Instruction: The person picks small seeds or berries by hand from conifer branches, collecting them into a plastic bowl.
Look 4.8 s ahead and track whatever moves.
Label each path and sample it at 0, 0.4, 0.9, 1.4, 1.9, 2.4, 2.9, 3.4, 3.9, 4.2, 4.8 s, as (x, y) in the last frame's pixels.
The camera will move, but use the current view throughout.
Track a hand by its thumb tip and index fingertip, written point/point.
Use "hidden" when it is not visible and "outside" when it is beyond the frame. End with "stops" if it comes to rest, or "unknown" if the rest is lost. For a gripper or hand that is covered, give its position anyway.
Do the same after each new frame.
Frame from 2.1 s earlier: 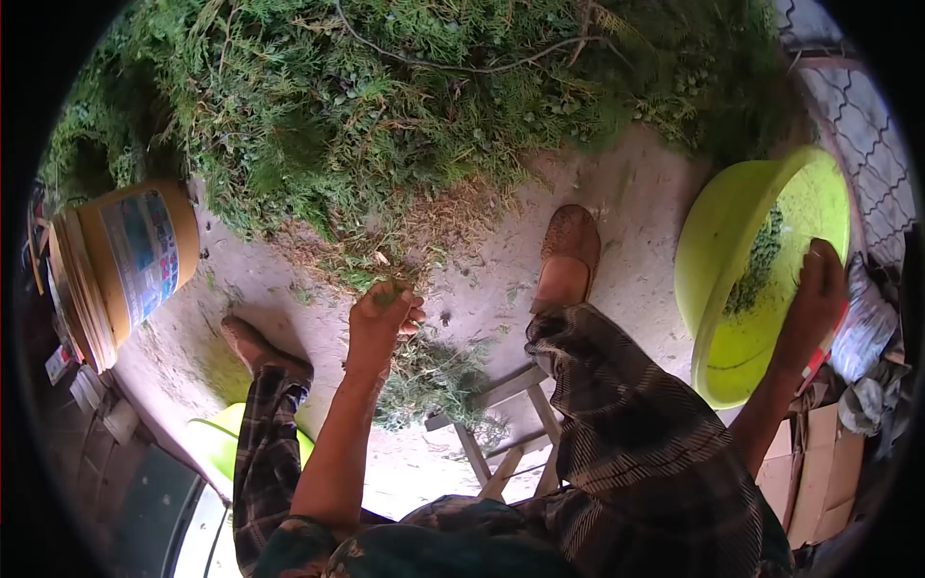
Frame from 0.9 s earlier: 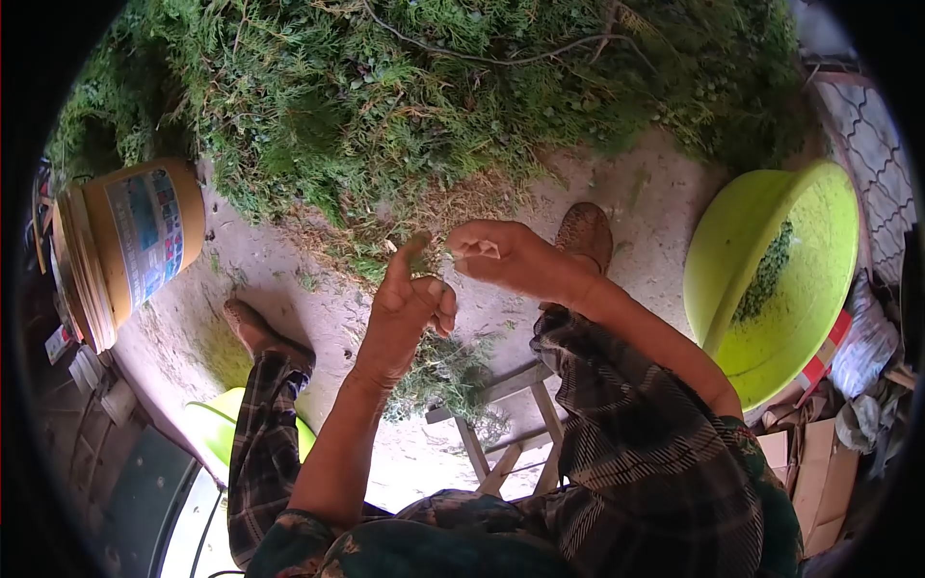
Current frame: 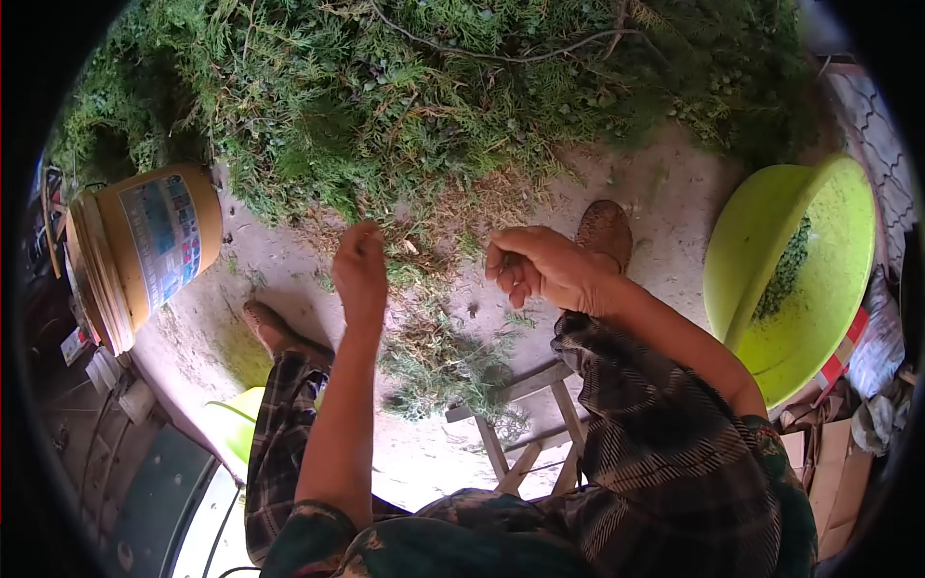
small conifer sprig: hidden hidden (392, 216) (428, 261) hidden hidden hidden hidden hidden hidden hidden
small conifer sprig: hidden hidden hidden hidden hidden hidden hidden hidden (444, 174) (445, 219) (474, 226)
left hand: (379, 234)/(374, 233) (403, 258)/(396, 257) (400, 231)/(388, 234) (427, 271)/(429, 264) (417, 229)/(419, 200) (417, 253)/(410, 241) (411, 226)/(413, 229) (474, 261)/(478, 250) (455, 191)/(433, 180) (454, 224)/(457, 221) (465, 232)/(470, 230)
right hand: (501, 234)/(495, 266) (489, 237)/(481, 259) (492, 235)/(482, 260) (469, 265)/(469, 272) (489, 245)/(492, 263) (490, 244)/(491, 262) (483, 244)/(486, 260) (486, 249)/(477, 267) (510, 227)/(504, 240) (501, 219)/(497, 230) (497, 213)/(489, 230)

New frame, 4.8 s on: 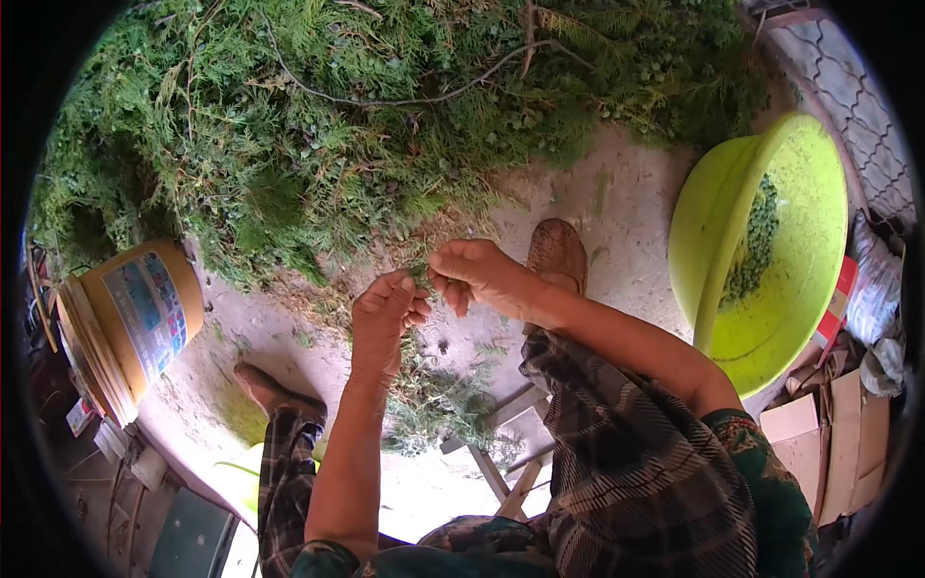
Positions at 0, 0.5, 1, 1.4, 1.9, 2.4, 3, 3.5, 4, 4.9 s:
handful of green berries: hidden (471, 265) (472, 269) (472, 272) (448, 295) (460, 296) (462, 291) (469, 288) (474, 274) (472, 270)
left hand: (410, 281)/(417, 277) (409, 289)/(418, 284) (421, 316)/(414, 306) (367, 240)/(352, 238) (384, 286)/(390, 279) (359, 245)/(349, 251) (388, 312)/(395, 321) (385, 269)/(361, 252) (335, 236)/(332, 225) (355, 240)/(351, 236)
right hand: (435, 258)/(434, 274) (462, 245)/(456, 254) (466, 245)/(460, 254) (458, 244)/(460, 270) (431, 264)/(426, 284) (439, 269)/(445, 291) (440, 265)/(442, 284) (445, 264)/(446, 278) (452, 246)/(452, 265) (446, 244)/(444, 254)

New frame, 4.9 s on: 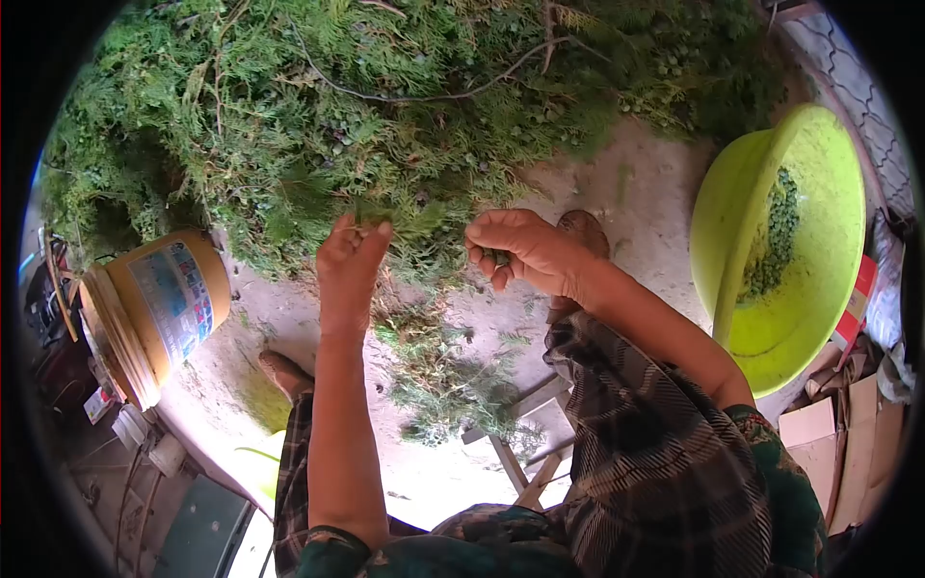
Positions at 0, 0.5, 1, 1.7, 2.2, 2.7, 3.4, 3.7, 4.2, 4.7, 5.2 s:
conifer sprig with berries: (379, 217) (361, 288) (338, 549) outside outside outside outside outside outside outside outside
left hand: (384, 227)/(380, 224) (337, 282)/(363, 266) (266, 525)/(313, 516) outside unknown
right hand: (472, 232)/(470, 241) (393, 234)/(399, 244) (322, 561)/(333, 510) outside unknown

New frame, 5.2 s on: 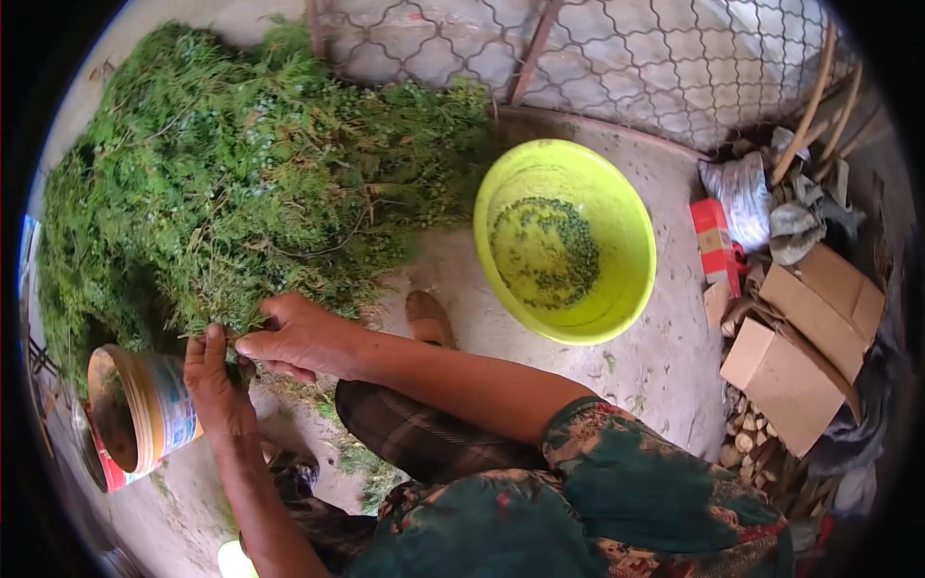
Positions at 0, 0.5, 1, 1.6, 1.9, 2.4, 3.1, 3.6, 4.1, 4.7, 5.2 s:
conifer sprig with berries: (236, 335) (229, 338) (225, 336) (227, 347) (220, 351) (224, 339) (234, 326) (254, 334) hidden hidden hidden
handful of green berries: hidden hidden hidden hidden (252, 350) hidden hidden hidden (383, 302) (378, 302) hidden
left hand: (211, 326)/(220, 328) (183, 328)/(194, 338) (194, 333)/(204, 345) (203, 332)/(207, 341) (195, 338)/(204, 345) (197, 342)/(207, 338) (214, 335)/(226, 330) (235, 341)/(241, 343) (320, 356)/(320, 350) (285, 323)/(285, 328) (256, 321)/(265, 325)
right hand: (246, 346)/(261, 353) (263, 336)/(259, 337) (237, 344)/(250, 359) (233, 355)/(238, 355) (244, 335)/(244, 353) (228, 356)/(239, 357) (232, 340)/(235, 353) (287, 344)/(283, 348) (365, 283)/(374, 295) (361, 288)/(367, 295) (330, 306)/(335, 316)

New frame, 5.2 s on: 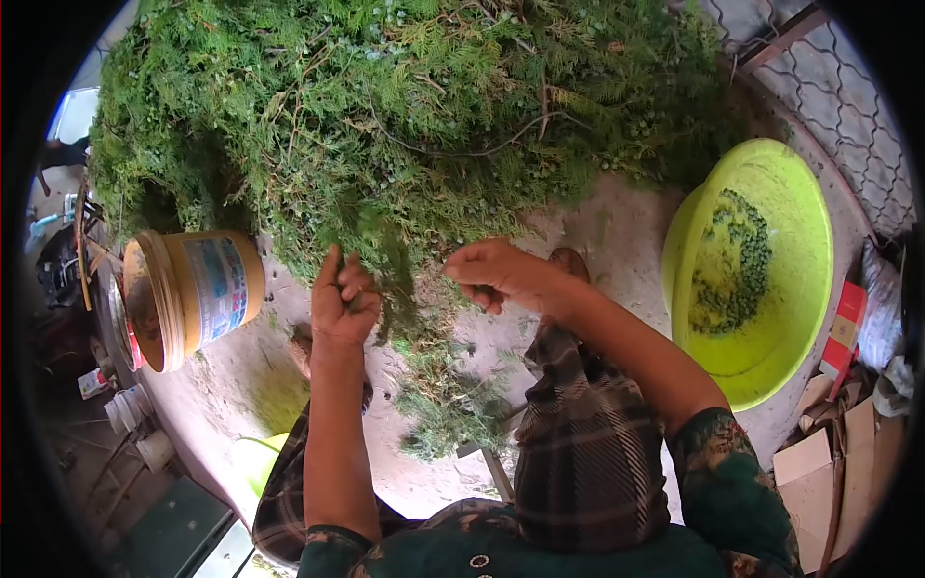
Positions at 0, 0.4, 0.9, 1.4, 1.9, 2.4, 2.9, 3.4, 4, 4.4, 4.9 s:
bushy conifer branch with berries: (379, 267) (394, 259) (324, 250) (101, 371) (79, 432) (83, 442) (126, 428) (168, 470) (171, 516) (197, 537) (186, 528)
left hand: (332, 249)/(344, 256) (352, 269)/(380, 275) (340, 289)/(338, 268) (99, 397)/(115, 383) (113, 482)/(117, 458) (167, 494)/(175, 476) (193, 446)/(164, 387) (105, 448)/(137, 414) (128, 493)/(136, 435) (125, 492)/(134, 451) (129, 472)/(137, 431)
right hand: (452, 267)/(455, 277) (431, 284)/(435, 294) (372, 284)/(364, 266) (768, 219)/(761, 218) unknown

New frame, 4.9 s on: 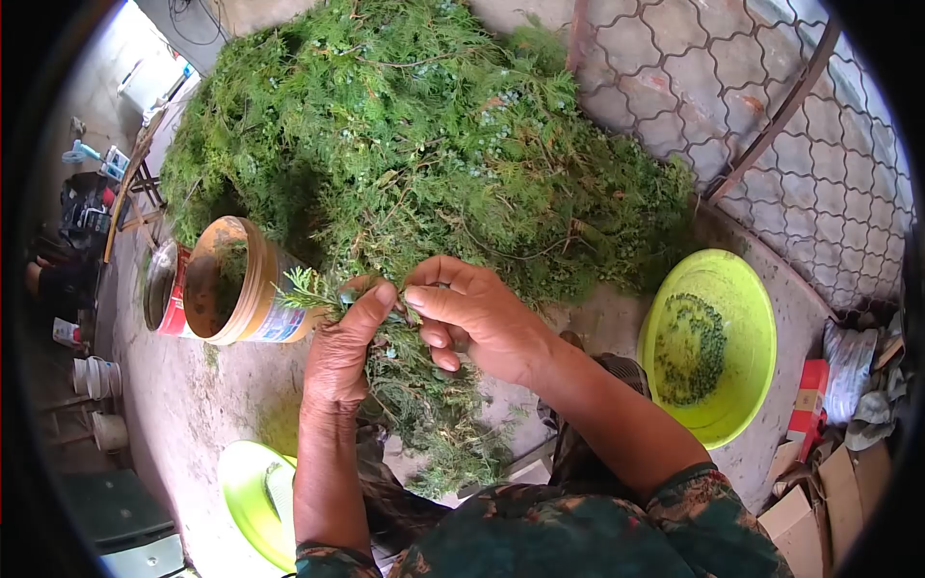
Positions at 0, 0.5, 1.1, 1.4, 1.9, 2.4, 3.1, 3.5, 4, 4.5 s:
bushy conifer branch with berries: (393, 344) (412, 346) (415, 345) (408, 343) (417, 352) (421, 357) (396, 364) (392, 323) (389, 336) (372, 309)
left hand: (384, 287)/(379, 282) (436, 311)/(421, 295) (430, 324)/(418, 302) (414, 315)/(414, 302) (423, 320)/(424, 304) (411, 313)/(414, 300) (390, 332)/(404, 314) (365, 282)/(384, 273) (365, 281)/(365, 270) (351, 273)/(348, 264)
right hand: (414, 290)/(414, 297) (466, 247)/(456, 258) (420, 310)/(424, 294) (461, 254)/(477, 245) (422, 292)/(421, 287) (419, 271)/(420, 285) (434, 328)/(426, 308) (459, 236)/(455, 247) (398, 294)/(400, 298) (402, 298)/(409, 309)

